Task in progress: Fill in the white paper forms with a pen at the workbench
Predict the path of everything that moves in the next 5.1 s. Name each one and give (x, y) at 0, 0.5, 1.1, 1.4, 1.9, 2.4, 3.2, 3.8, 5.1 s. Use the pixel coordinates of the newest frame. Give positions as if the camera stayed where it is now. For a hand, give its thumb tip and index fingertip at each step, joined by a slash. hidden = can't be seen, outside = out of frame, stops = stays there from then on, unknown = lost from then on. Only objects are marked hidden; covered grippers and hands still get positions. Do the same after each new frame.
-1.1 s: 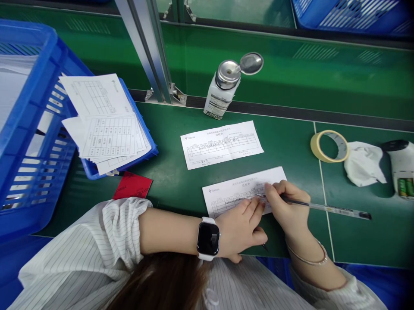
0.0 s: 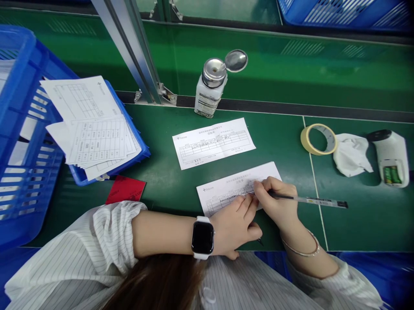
clear pen with black grip: (299, 199) (300, 199) (307, 199) (306, 198) (305, 198) (305, 198) (306, 198) (306, 198) (315, 194)
right hand: (255, 183)/(269, 199) (256, 184)/(270, 198) (260, 182)/(273, 197) (260, 182)/(273, 196) (260, 181)/(273, 196) (259, 182)/(272, 197) (260, 182)/(274, 196) (261, 181)/(274, 196) (269, 178)/(282, 193)

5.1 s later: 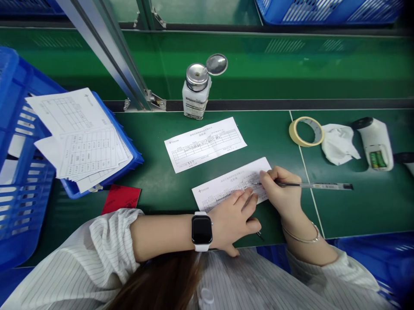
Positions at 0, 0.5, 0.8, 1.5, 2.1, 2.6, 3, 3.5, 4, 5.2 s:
clear pen with black grip: (304, 185) (301, 186) (302, 186) (317, 186) (299, 251) (279, 233) (277, 233) (280, 226) (269, 208) (267, 208)
pad of white paper forms: (234, 188) (234, 188) (234, 188) (234, 188) (237, 193) (240, 179) stops
black pen cap: (260, 236) (260, 235) (260, 235) (261, 235) (225, 270) (230, 247) hidden hidden hidden hidden
left hand: (238, 252)/(252, 219) (239, 251)/(252, 220) (238, 252)/(252, 221) (238, 252)/(251, 220) (214, 257)/(214, 251) (217, 242)/(221, 231) (227, 234)/(225, 229) (231, 239)/(228, 230) (230, 238)/(227, 229) (225, 241)/(231, 230)
right hand: (261, 173)/(274, 187) (259, 175)/(273, 189) (260, 174)/(273, 188) (281, 165)/(279, 177) (282, 219)/(280, 208) (265, 212)/(268, 201) (266, 213)/(269, 201) (237, 193)/(241, 202) (226, 188)/(240, 204) (228, 190)/(238, 206)

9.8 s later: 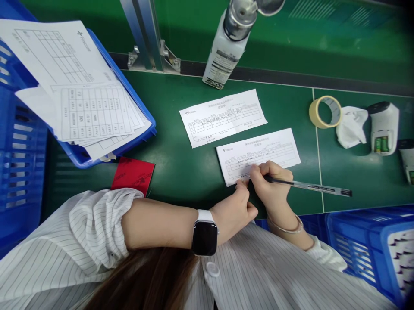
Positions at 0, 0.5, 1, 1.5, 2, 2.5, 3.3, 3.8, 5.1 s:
clear pen with black grip: (299, 184) (299, 184) (299, 184) (306, 184) (295, 190) (294, 190) (294, 190) (297, 189) (264, 298)
right hand: (252, 167)/(264, 182) (254, 166)/(265, 182) (254, 166)/(266, 182) (256, 168)/(270, 183) (250, 172)/(262, 187) (249, 172)/(261, 188) (250, 171)/(263, 188) (251, 171)/(263, 187) (223, 268)/(216, 258)

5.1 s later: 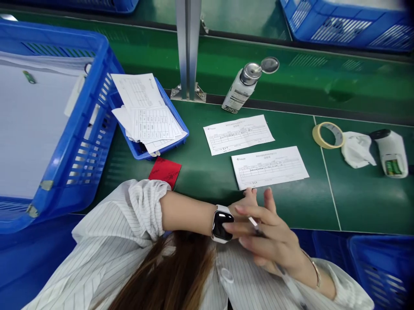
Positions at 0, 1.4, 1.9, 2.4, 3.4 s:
clear pen with black grip: (276, 263) (271, 256) (267, 255) (254, 244) (261, 249)
right hand: (242, 240)/(235, 237) (246, 242)/(245, 243) (241, 239)/(238, 238) (220, 246)/(230, 224) (234, 249)/(249, 250)

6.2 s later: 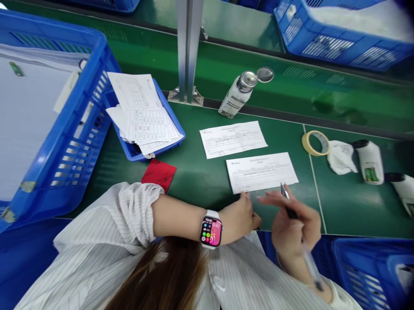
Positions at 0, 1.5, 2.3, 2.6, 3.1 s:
clear pen with black grip: (300, 235) (298, 205) (295, 205) (295, 205) (294, 199)
pad of white paper forms: (261, 172) (267, 172) stops
black pen cap: hidden (269, 221) (257, 169) stops
left hand: (250, 221)/(251, 216) (259, 214)/(255, 209) (252, 181)/(250, 169) stops
right hand: (286, 214)/(283, 203) (287, 189)/(299, 179) (285, 190)/(297, 180) (283, 189)/(295, 179) (300, 186)/(285, 191)

